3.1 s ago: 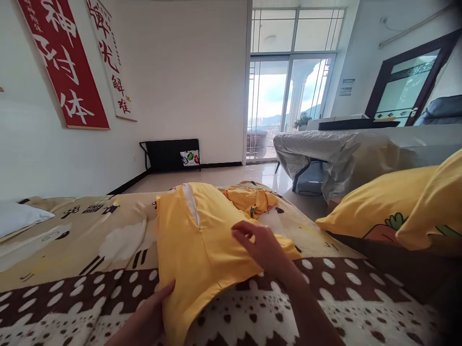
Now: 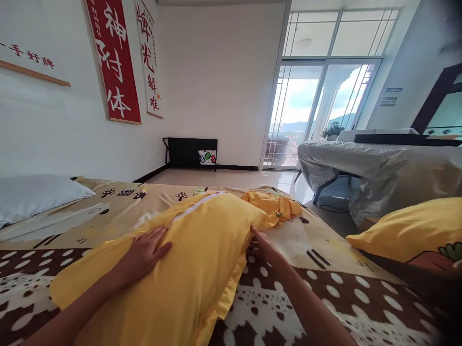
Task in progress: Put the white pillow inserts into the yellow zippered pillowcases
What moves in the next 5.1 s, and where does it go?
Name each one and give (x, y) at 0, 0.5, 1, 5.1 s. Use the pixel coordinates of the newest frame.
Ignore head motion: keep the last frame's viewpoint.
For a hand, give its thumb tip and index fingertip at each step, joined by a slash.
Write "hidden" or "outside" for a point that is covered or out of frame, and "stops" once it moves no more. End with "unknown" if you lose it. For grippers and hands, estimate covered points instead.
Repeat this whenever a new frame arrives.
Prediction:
yellow zippered pillowcase with white pillow insert: (173, 264) (189, 256) (187, 250) (195, 271)
left hand: (168, 239)/(166, 227) (169, 216)/(167, 224) (196, 192)/(193, 201) unknown
right hand: (251, 223)/(249, 231) (250, 226)/(260, 234) (282, 273)/(283, 285) (323, 282)/(314, 285)

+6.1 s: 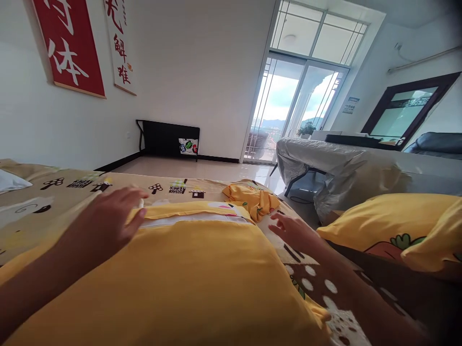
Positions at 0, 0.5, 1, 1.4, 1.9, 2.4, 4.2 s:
yellow zippered pillowcase with white pillow insert: (170, 274) (168, 250) (176, 249) (178, 247) (182, 244) stops
left hand: (143, 208)/(146, 198) (239, 216)/(234, 213) (254, 234)/(255, 233) (255, 241)/(259, 232) (251, 237)/(253, 234) (250, 227)/(253, 219) (250, 219)/(257, 213)
right hand: (270, 223)/(270, 220) (237, 220)/(233, 217) (246, 222)/(242, 218) (259, 219)/(253, 214) (263, 216)/(260, 211) (256, 220)/(251, 204) (266, 220)/(259, 208)

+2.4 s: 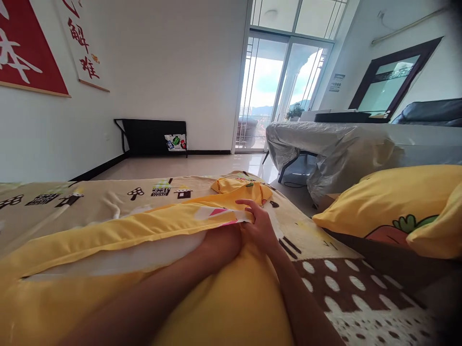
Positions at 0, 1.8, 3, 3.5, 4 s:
yellow zippered pillowcase with white pillow insert: (148, 271) (144, 276) (144, 278) stops
left hand: (236, 230)/(240, 219) (234, 221)/(242, 213) (239, 223)/(247, 219) (234, 221)/(242, 210) (238, 224)/(241, 214)
right hand: (241, 222)/(235, 203) (253, 220)/(244, 208) (251, 221)/(241, 209) (250, 222)/(242, 207) (249, 221)/(239, 210)

